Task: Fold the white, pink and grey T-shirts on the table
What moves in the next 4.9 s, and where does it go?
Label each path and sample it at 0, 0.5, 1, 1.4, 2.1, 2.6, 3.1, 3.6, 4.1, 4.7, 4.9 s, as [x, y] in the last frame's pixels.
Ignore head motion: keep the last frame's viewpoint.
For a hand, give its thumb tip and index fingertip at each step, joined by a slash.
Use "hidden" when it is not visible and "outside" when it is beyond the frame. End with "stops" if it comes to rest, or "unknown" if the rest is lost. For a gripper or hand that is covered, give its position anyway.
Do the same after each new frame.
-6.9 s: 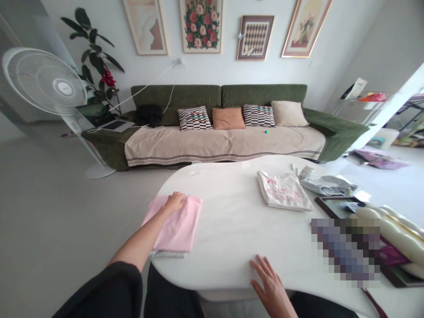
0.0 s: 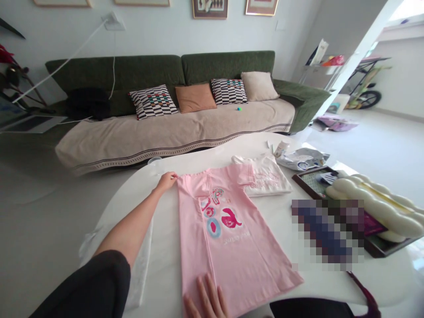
pink T-shirt: [225, 238] [224, 238] [223, 237] [223, 236] [226, 242] [229, 244] [213, 248] [213, 248] [212, 242] [205, 251] [203, 251]
left hand: [176, 179]/[179, 179] [175, 174]/[177, 176] [188, 189]/[191, 180] [207, 197]/[202, 185] [234, 175]/[236, 177] [242, 178]/[242, 179] unknown

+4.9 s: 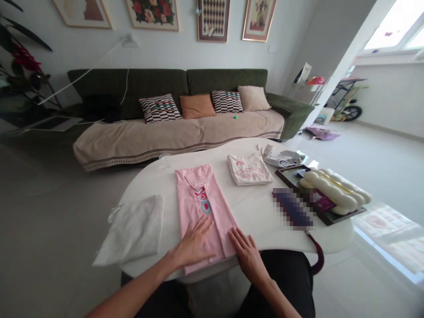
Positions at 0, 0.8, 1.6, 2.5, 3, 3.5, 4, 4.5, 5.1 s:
pink T-shirt: [203, 216] [207, 248] [208, 216] [209, 216] [207, 217] [205, 217] [207, 216] [208, 216] [207, 208]
left hand: [214, 255]/[215, 222] [174, 306]/[200, 304] [188, 193]/[189, 185] unknown
right hand: [245, 254]/[229, 234] [252, 287]/[245, 283] [223, 191]/[225, 189] [238, 236]/[240, 227] [211, 206]/[213, 194] [210, 209]/[218, 195] [211, 215]/[214, 200] [223, 221]/[221, 211] [222, 180]/[223, 179]

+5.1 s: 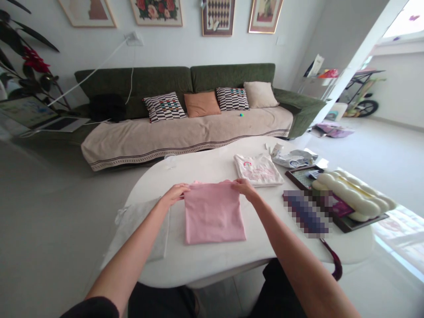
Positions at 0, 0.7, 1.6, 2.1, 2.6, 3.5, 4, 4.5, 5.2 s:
pink T-shirt: [214, 212] [212, 216] [225, 232] [225, 231] [226, 231] [265, 180] [260, 170] stops
grey T-shirt: [136, 230] [136, 230] [136, 230] [136, 230] [136, 230] [136, 230] [136, 230] [141, 234] [181, 261]
left hand: [192, 190]/[191, 189] [195, 218]/[200, 209] [223, 224]/[220, 208] unknown
right hand: [230, 182]/[230, 181] [219, 235]/[213, 224] [234, 224]/[234, 208] [230, 215]/[237, 199] [256, 237]/[256, 232] [285, 175]/[280, 171] [278, 175]/[277, 166] [252, 190]/[248, 184] [209, 237]/[200, 221]

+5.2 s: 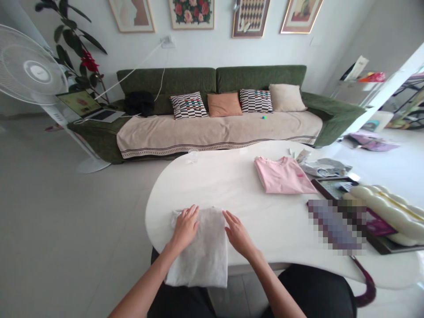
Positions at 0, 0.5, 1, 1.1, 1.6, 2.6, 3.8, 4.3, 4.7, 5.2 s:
grey T-shirt: [199, 247] [199, 241] [191, 237] [195, 202] [218, 179] [212, 225] [214, 219] [218, 217] stops
left hand: [197, 223]/[201, 212] [198, 269]/[201, 277] [158, 193]/[148, 196] [157, 163]/[147, 168] [177, 207]/[169, 205] [196, 199]/[196, 194] [204, 178]/[203, 171] [210, 181]/[208, 171] [214, 213]/[212, 198] [212, 244]/[213, 222]
right hand: [229, 229]/[222, 214] [220, 257]/[211, 249] [251, 218]/[252, 218] [248, 173]/[249, 172] [282, 206]/[272, 195] [236, 209]/[234, 203] [230, 178]/[234, 172] [232, 180]/[234, 172] [234, 204]/[237, 192] [243, 231]/[246, 215]

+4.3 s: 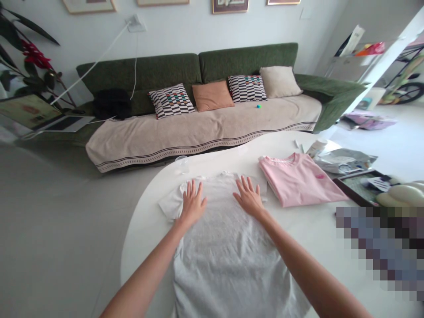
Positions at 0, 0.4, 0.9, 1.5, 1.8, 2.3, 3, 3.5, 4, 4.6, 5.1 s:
grey T-shirt: [224, 246] [224, 247] [229, 254] [232, 262] [232, 263] [233, 254] [236, 256] [248, 254] [248, 253] [247, 248] [243, 248]
left hand: [207, 201]/[203, 186] [218, 250]/[213, 226] [222, 313]/[219, 274] outside/[233, 303] outside [168, 213]/[166, 208] [166, 206]/[165, 203] [191, 182]/[191, 181] [204, 186]/[208, 183] [188, 186]/[193, 186] [193, 182]/[193, 182]
right hand: [235, 195]/[237, 182] [243, 230]/[245, 211] [265, 278]/[265, 250] outside/[256, 283] outside/[252, 299] outside outside outside outside/[238, 298] outside/[210, 295] outside/[212, 297]

